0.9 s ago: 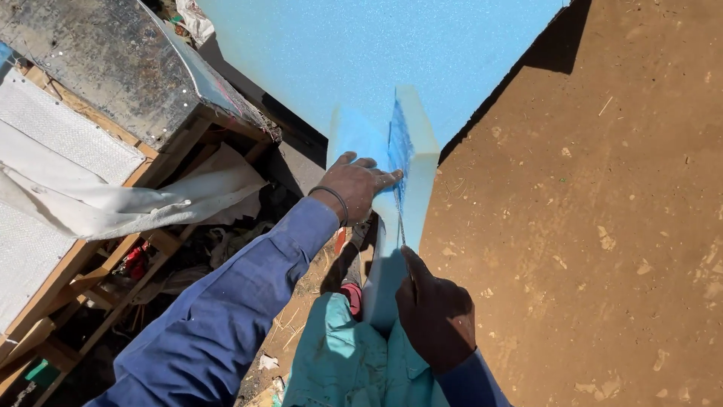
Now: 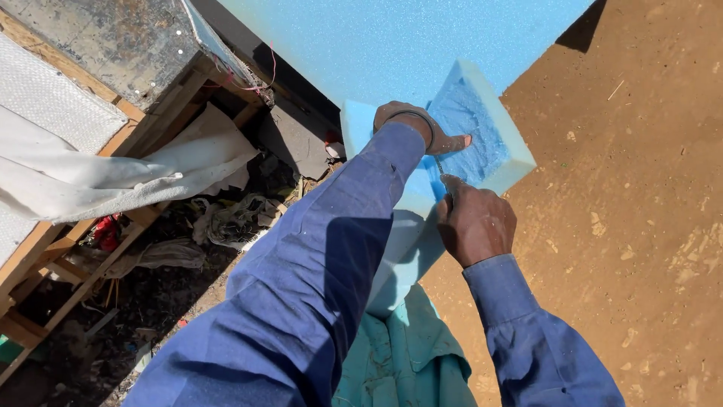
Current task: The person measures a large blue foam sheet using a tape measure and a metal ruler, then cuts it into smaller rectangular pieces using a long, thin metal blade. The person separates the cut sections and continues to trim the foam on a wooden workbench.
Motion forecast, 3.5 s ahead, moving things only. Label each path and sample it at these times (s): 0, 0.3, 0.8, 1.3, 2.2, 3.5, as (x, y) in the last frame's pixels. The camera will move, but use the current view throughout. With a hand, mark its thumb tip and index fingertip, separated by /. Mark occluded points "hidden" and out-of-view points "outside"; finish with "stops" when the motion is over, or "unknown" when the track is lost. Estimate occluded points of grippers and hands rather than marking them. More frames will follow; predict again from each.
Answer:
small blue foam slab: (427, 209) (423, 205) (421, 201) (430, 198) (426, 193) (425, 185)
long thin metal blade: (441, 175) (431, 185) (436, 201) (454, 184) (447, 178) (436, 202)
left hand: (475, 146)/(415, 130) (473, 146)/(406, 136) (457, 136)/(406, 151) (437, 156)/(454, 147) (415, 161)/(437, 146) (449, 145)/(401, 152)
right hand: (450, 201)/(451, 184) (442, 217)/(440, 205) (446, 257)/(440, 228) (460, 226)/(453, 211) (455, 226)/(449, 210) (447, 267)/(441, 242)

